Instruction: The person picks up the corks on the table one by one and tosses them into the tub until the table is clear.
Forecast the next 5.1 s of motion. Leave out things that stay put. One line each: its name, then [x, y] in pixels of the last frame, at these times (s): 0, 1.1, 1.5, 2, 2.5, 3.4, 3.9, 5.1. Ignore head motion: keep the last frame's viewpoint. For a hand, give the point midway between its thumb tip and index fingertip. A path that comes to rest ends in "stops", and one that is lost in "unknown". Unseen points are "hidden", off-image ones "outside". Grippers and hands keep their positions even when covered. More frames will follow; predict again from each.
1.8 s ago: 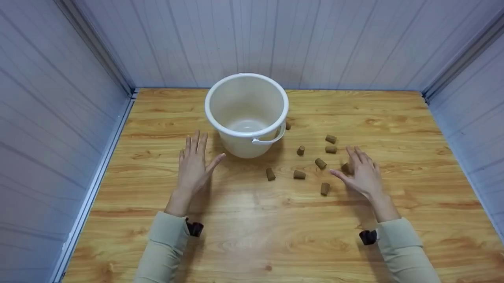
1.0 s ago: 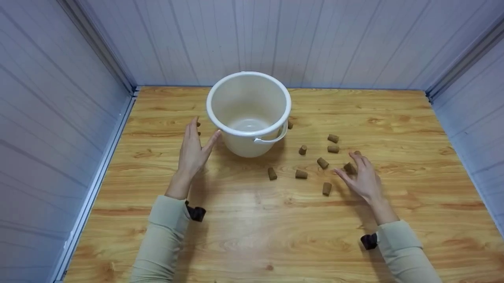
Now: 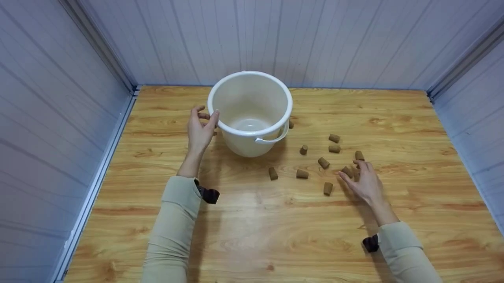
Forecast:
brown cork: [347, 172] [344, 176] [344, 176] [345, 176] [345, 174] [337, 167] [332, 156] [308, 121]
right hand: [344, 166] [342, 176] [343, 176] [343, 176] [343, 175] [334, 169] [330, 158] [305, 120]

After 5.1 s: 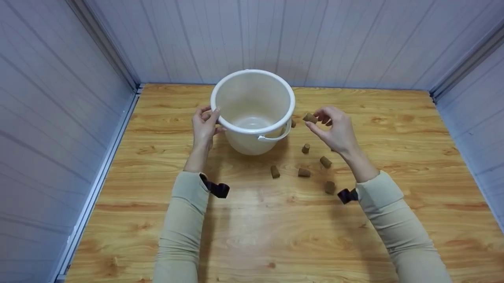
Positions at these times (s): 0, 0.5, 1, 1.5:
brown cork: [310, 119] [296, 109] [279, 101] [268, 97]
right hand: [308, 119] [294, 110] [278, 102] [267, 98]

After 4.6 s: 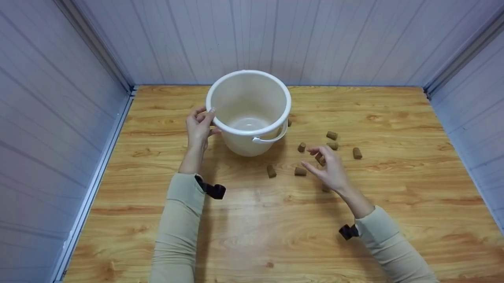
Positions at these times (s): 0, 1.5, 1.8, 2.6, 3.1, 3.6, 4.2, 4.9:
brown cork: [326, 188] [326, 188] [326, 188] [325, 186] [326, 185] [325, 184] [319, 179] [309, 172]
right hand: [302, 156] [323, 180] [324, 182] [323, 185] [323, 185] [322, 184] [316, 179] [305, 173]

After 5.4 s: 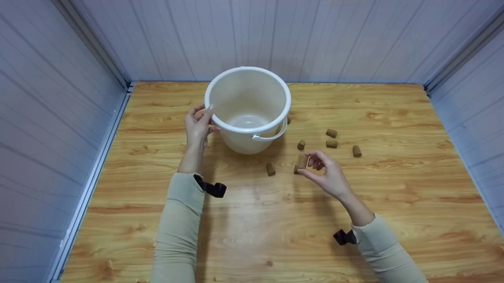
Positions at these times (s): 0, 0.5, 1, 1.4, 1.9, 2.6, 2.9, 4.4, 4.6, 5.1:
brown cork: [302, 162] [294, 148] [285, 128] [279, 112] [269, 102] [259, 92] [257, 91] [251, 117] stops
right hand: [299, 161] [291, 148] [282, 128] [276, 114] [265, 103] [256, 93] [254, 90] [275, 99] [281, 102] [291, 115]

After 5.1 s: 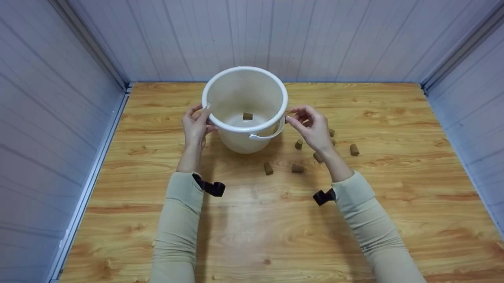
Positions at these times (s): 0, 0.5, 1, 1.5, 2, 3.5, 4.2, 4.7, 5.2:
right hand: [287, 113] [293, 128] [296, 142] [296, 153] [295, 159] [295, 167] stops

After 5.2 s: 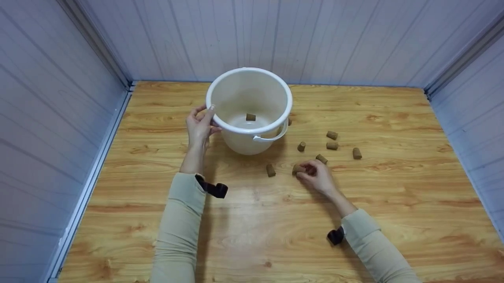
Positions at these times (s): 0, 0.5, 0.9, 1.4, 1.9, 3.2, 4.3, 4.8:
brown cork: [299, 168] [299, 164] [298, 161] [296, 157] [294, 150] [276, 112] [259, 93] [252, 119]
right hand: [296, 168] [296, 164] [295, 160] [293, 157] [290, 149] [272, 111] [257, 94] [253, 94]

